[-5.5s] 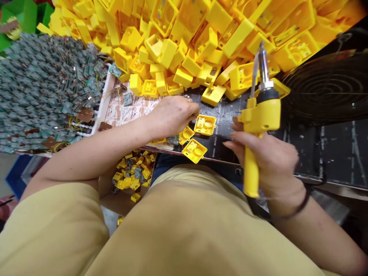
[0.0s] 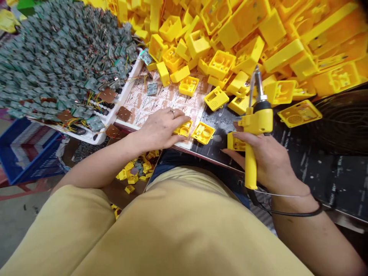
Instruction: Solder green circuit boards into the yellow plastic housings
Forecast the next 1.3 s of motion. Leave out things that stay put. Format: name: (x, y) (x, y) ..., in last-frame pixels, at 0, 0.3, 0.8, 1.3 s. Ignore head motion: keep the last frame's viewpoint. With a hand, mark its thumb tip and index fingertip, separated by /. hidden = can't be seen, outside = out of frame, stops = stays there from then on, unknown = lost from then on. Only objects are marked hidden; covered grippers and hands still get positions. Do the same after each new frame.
yellow soldering gun: (256, 123) (236, 118) (242, 124) (251, 122)
yellow plastic housing: (203, 133) (204, 133) (215, 139) (215, 139)
yellow plastic housing: (236, 142) (218, 139) (229, 146) (232, 145)
left hand: (188, 137)/(187, 117) (191, 131)/(182, 106) (149, 96)/(155, 96) (152, 97)/(153, 101)
right hand: (226, 148)/(233, 134) (207, 144)/(216, 130) (215, 150)/(216, 136) (212, 151)/(223, 130)

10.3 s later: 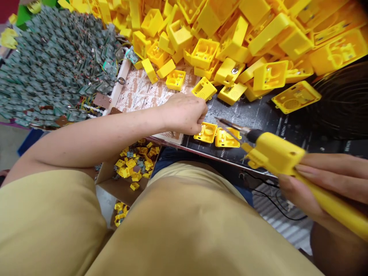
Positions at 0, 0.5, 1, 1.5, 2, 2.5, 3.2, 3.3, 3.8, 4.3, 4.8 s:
yellow soldering gun: (277, 156) (268, 154) (249, 163) (244, 161) (268, 139) (292, 117) (244, 117) (243, 116) (260, 111) (282, 100) (289, 111)
green circuit board with wires: hidden hidden hidden hidden hidden hidden hidden hidden hidden (222, 130) (225, 136)
left hand: (193, 125)/(193, 126) (194, 121)/(191, 128) (194, 131)/(190, 134) (194, 130)/(190, 134) (194, 129)/(190, 134) (197, 132)/(197, 129) (134, 69)/(141, 68) (133, 65)/(135, 58) unknown
right hand: (270, 176)/(283, 169) (262, 182)/(278, 157) (259, 181)/(261, 174) (251, 183)/(257, 173) unknown

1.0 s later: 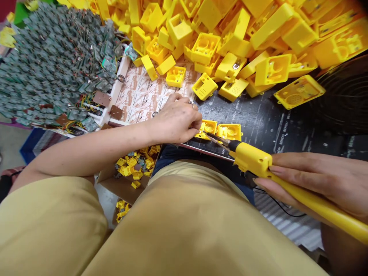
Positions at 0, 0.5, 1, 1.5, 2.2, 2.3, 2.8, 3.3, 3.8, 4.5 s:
yellow soldering gun: (252, 159) (247, 157) (272, 135) (297, 113) (248, 113) (247, 112) (264, 106) (288, 93) (296, 104) (335, 105)
green circuit board with wires: hidden hidden hidden hidden hidden hidden hidden (225, 125) (229, 132) (234, 134)
left hand: (195, 128)/(192, 132) (196, 127)/(191, 132) (195, 126)/(192, 131) (199, 129)/(199, 126) (135, 65)/(142, 64) (134, 62)/(136, 55) unknown
right hand: (262, 178)/(264, 171) (254, 180)/(261, 169) unknown

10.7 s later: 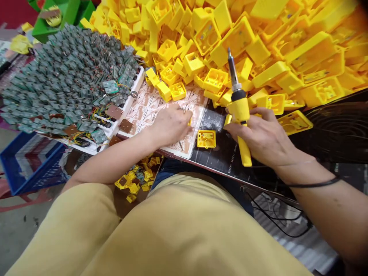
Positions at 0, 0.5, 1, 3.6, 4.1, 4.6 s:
yellow soldering gun: hidden hidden (263, 110) (260, 136) (239, 120) (213, 105)
yellow plastic housing: (189, 120) (177, 123) (190, 140) (193, 138) stops
yellow plastic housing: hidden hidden (238, 140) (230, 154) (220, 155) hidden
green circuit board with wires: hidden hidden hidden (135, 41) (180, 106) (190, 125)
left hand: (190, 125)/(186, 120) (181, 132)/(181, 119) (194, 149)/(198, 128) (117, 17)/(121, 33) (168, 98)/(170, 100) (165, 112)/(169, 111)

